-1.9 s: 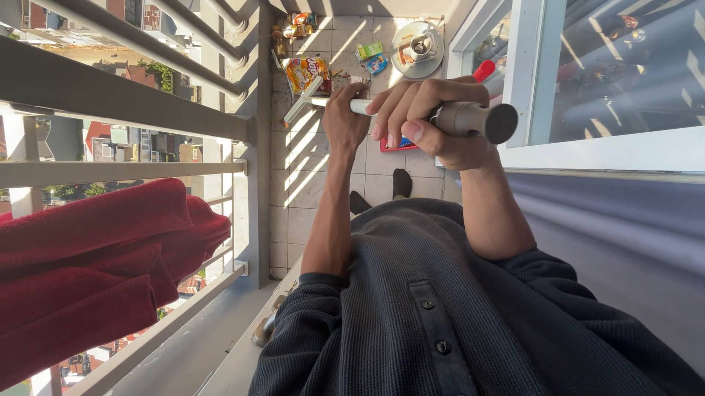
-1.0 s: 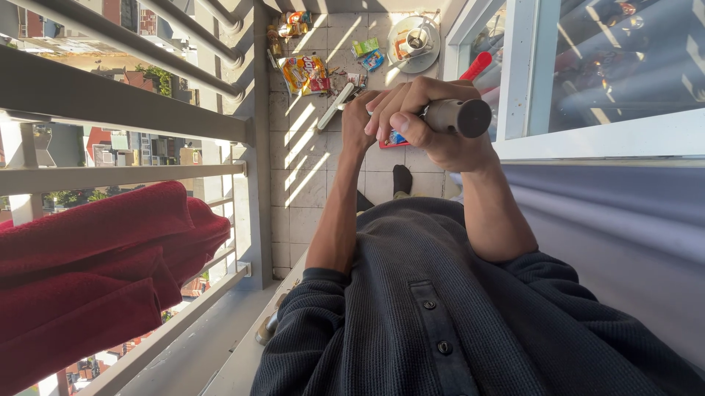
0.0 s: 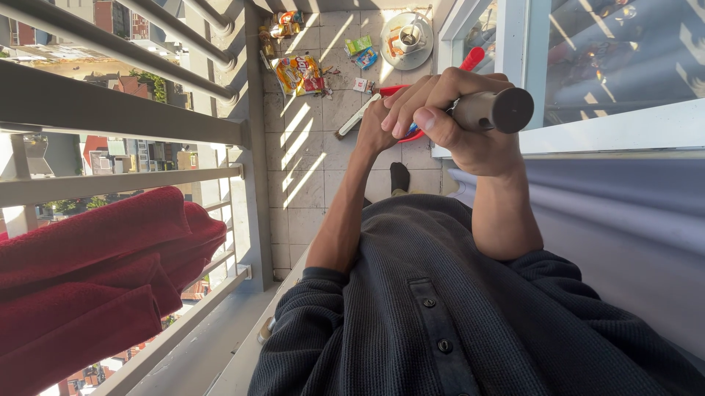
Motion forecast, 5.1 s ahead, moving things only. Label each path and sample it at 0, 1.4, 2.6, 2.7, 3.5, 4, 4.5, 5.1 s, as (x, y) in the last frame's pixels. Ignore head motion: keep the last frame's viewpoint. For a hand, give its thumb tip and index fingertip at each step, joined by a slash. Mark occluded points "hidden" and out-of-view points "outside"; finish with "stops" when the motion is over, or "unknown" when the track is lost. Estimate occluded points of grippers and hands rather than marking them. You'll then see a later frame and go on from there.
white broom with brown grip: (380, 117) (360, 120) (384, 120) (376, 116) (366, 130) (363, 132) (340, 135) (330, 149)
left hand: (414, 118)/(410, 103) (390, 113)/(386, 108) (423, 114)/(418, 112) (412, 111)/(408, 104) (383, 125)/(378, 96) (387, 131)/(394, 104) (355, 128)/(356, 117) (357, 149)/(355, 132)
right hand: (422, 111)/(428, 124) (394, 109)/(416, 126) (442, 144)/(440, 160) (449, 139)/(449, 151) (409, 144)/(369, 111) (419, 163)/(407, 156) (376, 185)/(358, 179) (365, 202)/(346, 193)

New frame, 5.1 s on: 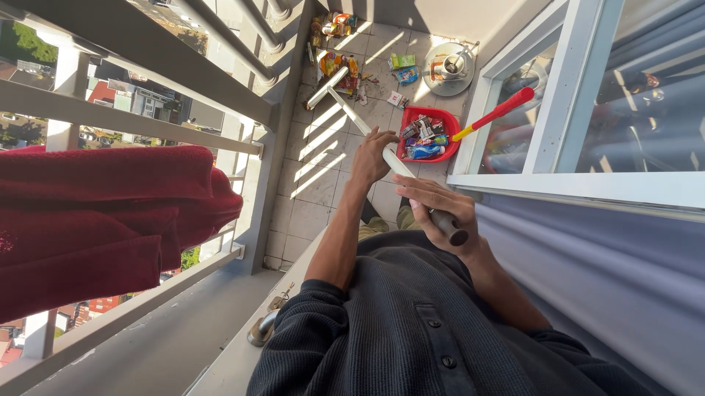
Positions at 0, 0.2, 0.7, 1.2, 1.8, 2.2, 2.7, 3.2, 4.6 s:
white broom with brown grip: (380, 147) (387, 157) (398, 165) (413, 174) (428, 187) (437, 192) (441, 188) (453, 202) (451, 209)
large yellow snack bag: (338, 69) (338, 69) (350, 75) (357, 69) (372, 89) (378, 89) (380, 88) (389, 99) (376, 107)
small dark red packet: (349, 85) (349, 85) (349, 85) (349, 85) (349, 85) (401, 121) (400, 118) (407, 128) (411, 135)
left hand: (396, 156)/(399, 140) (402, 160)/(405, 153) (410, 175)/(414, 162) (420, 166)/(412, 160) (429, 176)/(427, 170) (436, 186)/(436, 177) (437, 184)/(437, 174) (450, 203)/(448, 197) (446, 201)/(442, 198)
right hand: (413, 200)/(401, 187) (426, 214)/(412, 201) (431, 247)/(427, 243) (435, 257)/(435, 246) (468, 294)/(454, 263) (482, 286)/(468, 268) (482, 264)/(474, 265) (505, 286)/(497, 287) (503, 312)/(498, 303)

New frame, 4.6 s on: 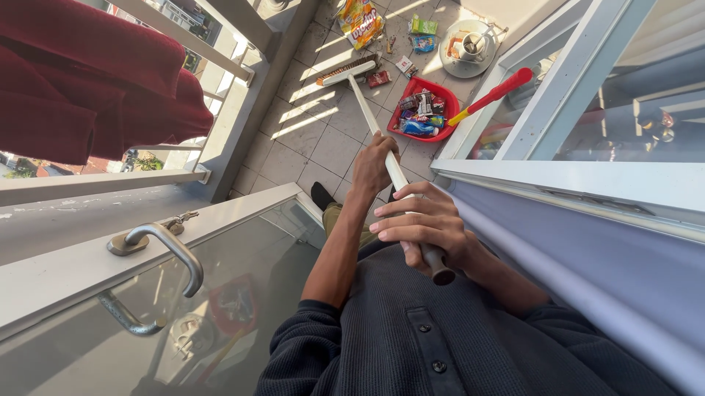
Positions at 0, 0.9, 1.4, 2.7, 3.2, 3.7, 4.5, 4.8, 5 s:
white broom with brown grip: (388, 154) (401, 115) (368, 86) (368, 99) (400, 115) (414, 123) (387, 109) (399, 115) (414, 118)
left hand: (396, 158)/(394, 155) (408, 125)/(412, 110) (376, 95)/(394, 82) (392, 109)/(393, 104) (424, 128)/(421, 123) (439, 132)/(438, 130) (406, 116)/(398, 117) (420, 121)/(414, 123) (432, 127)/(424, 128)
right hand: (391, 250)/(385, 237) (431, 171)/(411, 155) (387, 98)/(352, 57) (380, 85)/(355, 52) (409, 98)/(380, 72) (433, 101)/(410, 72) (421, 87)/(405, 61) (421, 99)/(403, 75) (445, 96)/(428, 72)

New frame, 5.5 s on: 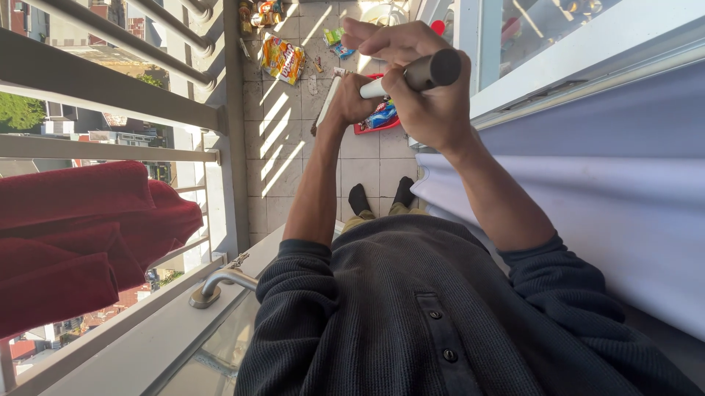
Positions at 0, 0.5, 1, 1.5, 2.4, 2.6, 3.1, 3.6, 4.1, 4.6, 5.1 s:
white broom with brown grip: (368, 90) (399, 88) (382, 94) (402, 90) (310, 78) (287, 64) (282, 68) (296, 80) (330, 87) (352, 75) (344, 101)
large yellow snack bag: (282, 58) (282, 58) (282, 58) (282, 58) (282, 58) (282, 58) (249, 57) (265, 67) (286, 81) (314, 99) (314, 99)
small blue wrapper: (342, 49) (342, 49) (342, 49) (342, 49) (342, 49) (342, 49) (342, 49) (342, 49) (342, 49) (342, 49) (339, 65)
left hand: (381, 97)/(378, 98) (408, 94)/(414, 85) (392, 98)/(401, 75) (411, 94)/(427, 66) (333, 77)/(337, 63) (301, 55)/(299, 51) (299, 70)/(295, 60) (325, 79)/(319, 83) (342, 97)/(346, 75) (370, 81)/(363, 61) (359, 105)/(348, 90)
right hand: (389, 65)/(367, 46) (428, 49)/(405, 21) (402, 81)/(369, 68) (425, 72)/(398, 55) (322, 92)/(300, 73) (288, 81)/(266, 55) (265, 83)/(252, 50) (272, 68)/(257, 21) (326, 87)/(307, 64) (348, 93)/(337, 60) (333, 122)/(319, 91)

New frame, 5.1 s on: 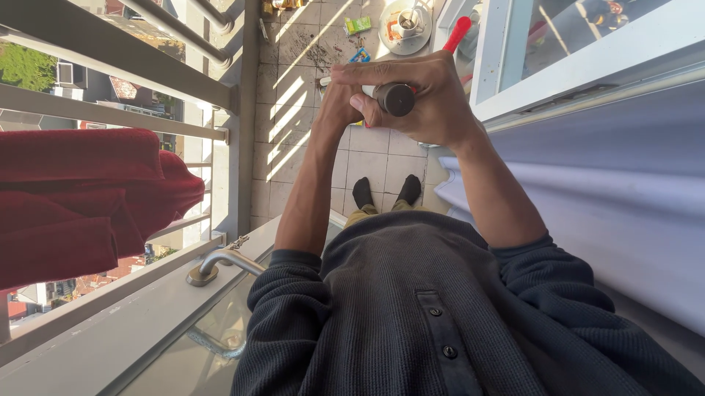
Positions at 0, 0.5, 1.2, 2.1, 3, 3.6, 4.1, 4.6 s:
white broom with brown grip: (363, 90) (366, 95) (385, 97) (383, 106) (356, 99) (337, 99) (348, 88) (379, 94)
large yellow snack bag: (350, 117) (338, 127) (322, 124) (322, 118) hidden hidden hidden hidden
small blue wrapper: (359, 56) hidden hidden (344, 88) (344, 88) hidden hidden (367, 63)
left hand: (377, 97)/(367, 81) (384, 92)/(380, 67) (386, 107)/(393, 95) (382, 117)/(391, 109) (356, 107)/(364, 89) (337, 96)/(334, 88) (358, 89)/(350, 85) (386, 92)/(380, 85)
right hand: (352, 108)/(342, 75) (368, 102)/(355, 78) (412, 69)/(395, 56) (393, 58)/(372, 46) (393, 77)/(363, 65) (379, 116)/(332, 103) (373, 104)/(334, 93) (409, 111)/(369, 93)

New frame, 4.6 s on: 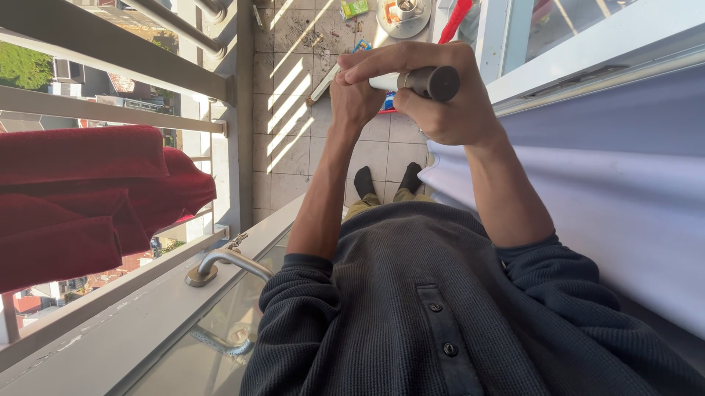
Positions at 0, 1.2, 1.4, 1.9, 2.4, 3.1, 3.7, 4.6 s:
white broom with brown grip: (374, 81) (424, 84) (422, 88) (407, 106) (409, 109) (362, 95) (345, 100) (400, 106)
large yellow snack bag: hidden (359, 96) (355, 96) (357, 79) (354, 86) (355, 84) (356, 83) (360, 95)
small blue wrapper: (361, 47) hidden hidden (350, 79) (336, 87) (336, 87) (336, 87) (357, 86)
left hand: (382, 79)/(375, 72) (439, 77)/(435, 64) (430, 84)/(423, 78) (415, 101)/(409, 78) (415, 115)/(418, 106) (366, 100)/(365, 93) (369, 105)/(376, 88) (411, 101)/(415, 92)
right hand: (407, 97)/(365, 79) (463, 103)/(413, 77) (466, 105)/(417, 82) (474, 119)/(440, 82) (451, 81)/(429, 49) (420, 98)/(388, 97) (389, 139)/(354, 125) (451, 146)/(410, 123)

